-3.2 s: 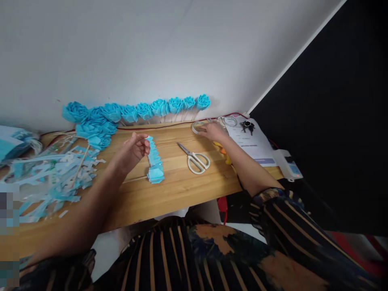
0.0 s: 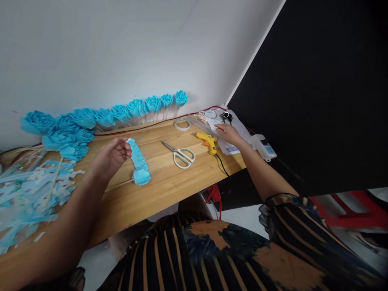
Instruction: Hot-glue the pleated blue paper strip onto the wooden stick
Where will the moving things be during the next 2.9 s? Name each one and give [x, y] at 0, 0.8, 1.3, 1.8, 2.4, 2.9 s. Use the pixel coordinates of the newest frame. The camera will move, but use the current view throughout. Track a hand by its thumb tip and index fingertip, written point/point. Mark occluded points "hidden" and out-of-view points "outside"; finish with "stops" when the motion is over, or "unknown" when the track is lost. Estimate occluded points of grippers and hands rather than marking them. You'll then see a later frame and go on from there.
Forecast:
white-handled scissors: [179, 154] [179, 154] [179, 154] [179, 154] [177, 155] [221, 129]
left hand: [121, 138]/[125, 140] [120, 136]/[125, 139] [121, 135]/[127, 142] [118, 136]/[127, 143] [119, 132]/[126, 143] [88, 133]/[102, 140]
right hand: [218, 129]/[214, 126] [199, 148]/[197, 141] unknown

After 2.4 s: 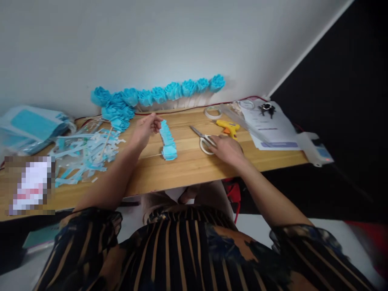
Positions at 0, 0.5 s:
white-handled scissors: [205, 140] [260, 119]
left hand: [157, 109]/[161, 121] [137, 101]/[146, 111]
right hand: [210, 146]/[211, 141] [260, 124]/[265, 113]

